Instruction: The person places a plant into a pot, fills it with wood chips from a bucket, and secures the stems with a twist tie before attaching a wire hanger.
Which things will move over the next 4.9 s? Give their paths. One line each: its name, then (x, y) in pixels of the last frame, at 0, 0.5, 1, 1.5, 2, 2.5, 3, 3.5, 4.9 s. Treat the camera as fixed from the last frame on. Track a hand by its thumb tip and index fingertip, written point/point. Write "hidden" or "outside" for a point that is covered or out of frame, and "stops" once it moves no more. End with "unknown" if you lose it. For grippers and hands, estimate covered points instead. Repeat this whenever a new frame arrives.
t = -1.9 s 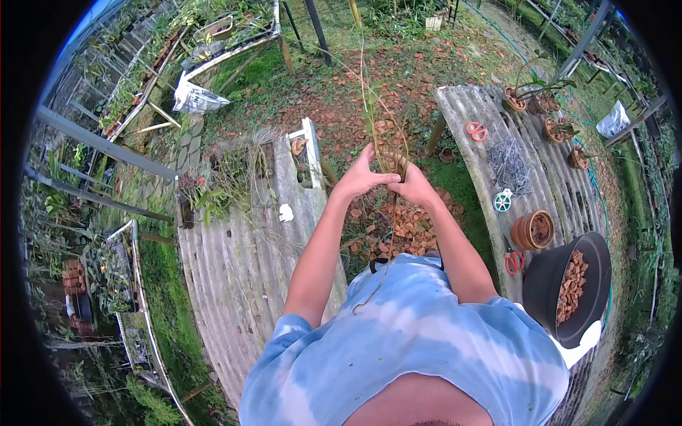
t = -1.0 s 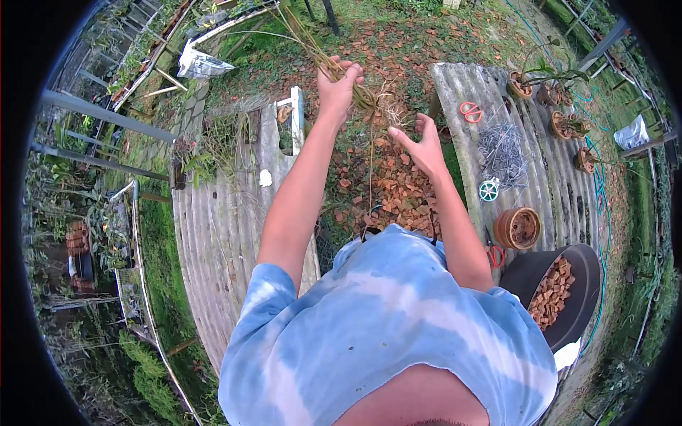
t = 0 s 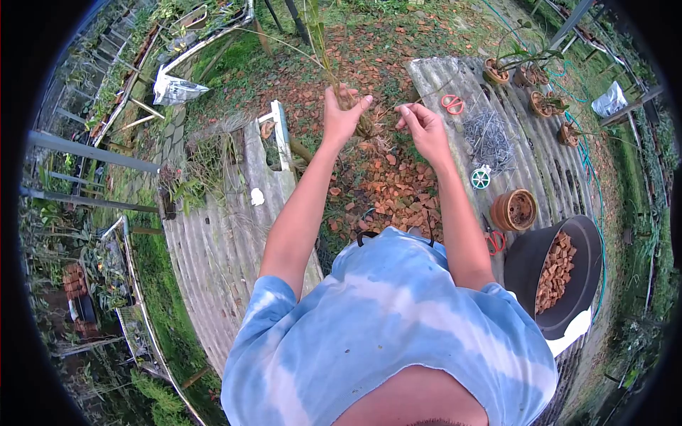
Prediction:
orchid plant with long thin stems: (335, 85) (352, 79) (350, 81) (352, 89) (355, 98) (366, 101) (447, 122) (526, 150) (563, 171)
left hand: (369, 98)/(346, 86) (379, 104)/(361, 80) (367, 95)/(364, 77) (359, 100)/(364, 79) (365, 109)/(372, 88) (379, 114)/(380, 103) (461, 137)/(465, 126) (544, 165)/(545, 154) (568, 184)/(571, 180)
right hand: (401, 110)/(395, 113) (377, 95)/(375, 93) (411, 112)/(418, 97) (390, 180)/(397, 134) (369, 170)/(372, 147) (376, 179)/(389, 165) (448, 202)/(458, 190) (529, 210)/(526, 202) (556, 215)/(546, 206)

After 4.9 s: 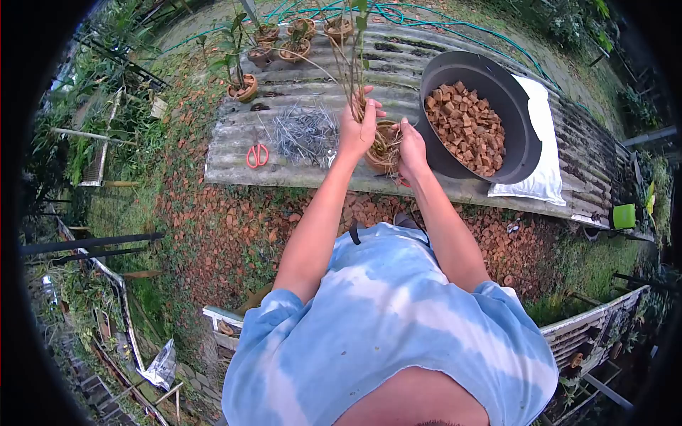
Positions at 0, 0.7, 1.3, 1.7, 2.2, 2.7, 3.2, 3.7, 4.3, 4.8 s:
orchid plant with long thin stems: (357, 94) (378, 97) (360, 105) (373, 108) (364, 111) (372, 109) (375, 111) (370, 109) stops
left hand: (372, 101)/(371, 89) (393, 101)/(391, 92) (381, 119)/(369, 112) (390, 124)/(373, 116) (384, 122)/(367, 115) (396, 128)/(370, 117) (402, 137)/(369, 117) (395, 141)/(366, 116) stops
right hand: (405, 120)/(390, 127) (407, 112)/(390, 122) (393, 140)/(391, 133) (403, 156)/(405, 150) (395, 153)/(393, 151) (400, 151)/(400, 135) (401, 149)/(396, 144) (411, 150)/(409, 144) (403, 146)/(401, 142) (397, 150)/(398, 148)

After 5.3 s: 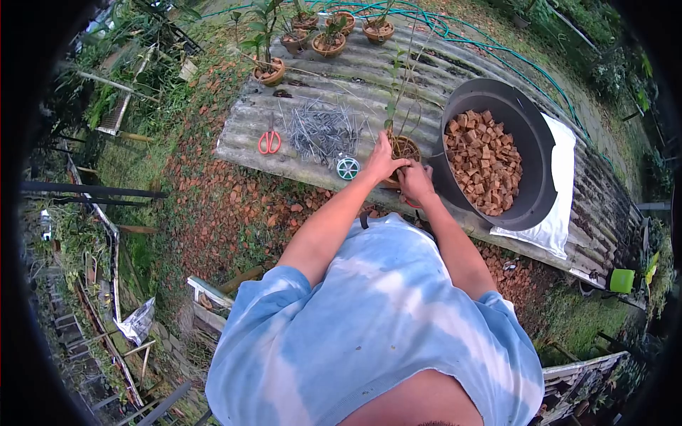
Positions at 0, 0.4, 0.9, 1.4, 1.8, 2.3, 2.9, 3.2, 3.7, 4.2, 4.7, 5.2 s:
orchid plant with long thin stems: (393, 121) (393, 118) (389, 117) (388, 118) (388, 119) (380, 122) (370, 126) (378, 126) (387, 121) (388, 121) (388, 122) (381, 123)
left hand: (409, 163)/(382, 129) (410, 162)/(382, 129) (408, 161)/(383, 131) (407, 161)/(384, 132) (408, 164)/(384, 134) (392, 170)/(384, 140) (382, 148)/(382, 149) (407, 178)/(388, 147) (411, 161)/(390, 140) (411, 158)/(388, 137) (409, 151)/(386, 140) (408, 155)/(386, 145)
right hand: (398, 174)/(402, 173) (401, 181)/(406, 179) (396, 175)/(401, 178) (404, 174)/(405, 169) (399, 170)/(403, 158) (398, 170)/(406, 168) (400, 172)/(406, 168) (401, 172)/(408, 167) (406, 168)/(410, 161) (404, 164)/(407, 160) (414, 175)/(410, 165) (468, 140)/(470, 131)

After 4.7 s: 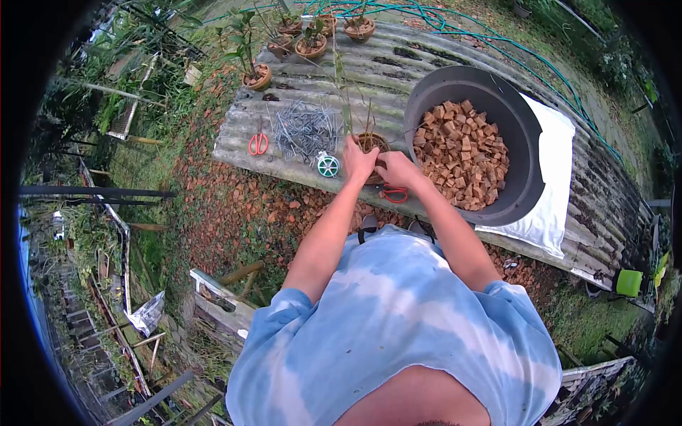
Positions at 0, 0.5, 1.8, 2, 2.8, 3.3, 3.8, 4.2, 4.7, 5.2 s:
orchid plant with long thin stems: (353, 119) (345, 121) (340, 123) (341, 120) (342, 120) (334, 125) stops
handful of brown wood chips: hidden hidden hidden hidden hidden (435, 133) (393, 139) (362, 142) stops
right hand: (380, 170)/(377, 160) (431, 131)/(434, 122) (428, 143)/(420, 132) (427, 152)/(416, 138) (422, 147)/(418, 139) (429, 144)/(434, 130) (390, 150)/(393, 128) (369, 149)/(366, 130) (372, 152)/(359, 137) (368, 143)/(362, 136)

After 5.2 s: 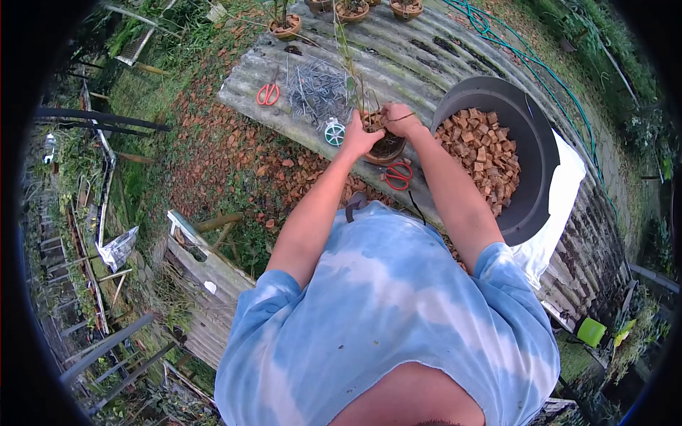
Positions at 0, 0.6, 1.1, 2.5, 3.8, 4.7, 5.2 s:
orchid plant with long thin stems: (360, 96) (366, 94) (365, 95) (379, 94) (367, 95) (375, 93) (374, 93)
handful of brown wood chips: (377, 121) (378, 121) (378, 122) (390, 128) stops
right hand: (386, 123)/(382, 114) (389, 134)/(380, 125) (388, 122)/(385, 114) (399, 141)/(397, 137) (393, 134)/(396, 130) (387, 156)/(387, 152) (390, 149)/(393, 148)

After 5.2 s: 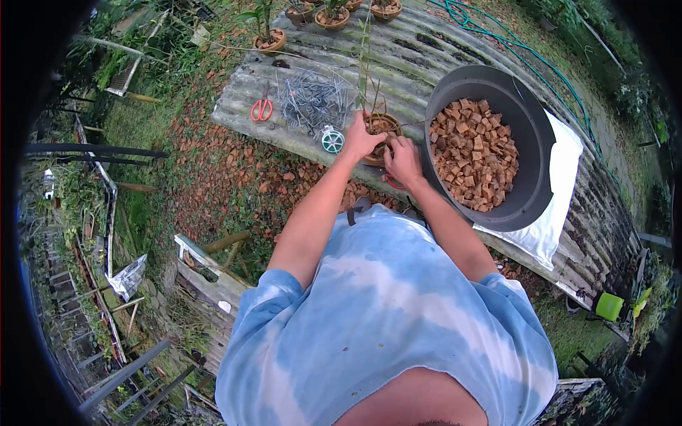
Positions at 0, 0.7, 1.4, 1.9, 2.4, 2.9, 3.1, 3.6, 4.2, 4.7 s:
handful of brown wood chips: hidden hidden hidden hidden hidden hidden hidden (455, 142) (405, 146) (386, 153)
right hand: (388, 149)/(390, 147) (435, 157)/(443, 129) (439, 152)/(431, 133) (431, 171)/(424, 153) (431, 164)/(424, 157) (437, 168)/(435, 144) (431, 168)/(428, 142) (446, 149)/(455, 131) (398, 157)/(406, 130) (384, 164)/(384, 140)

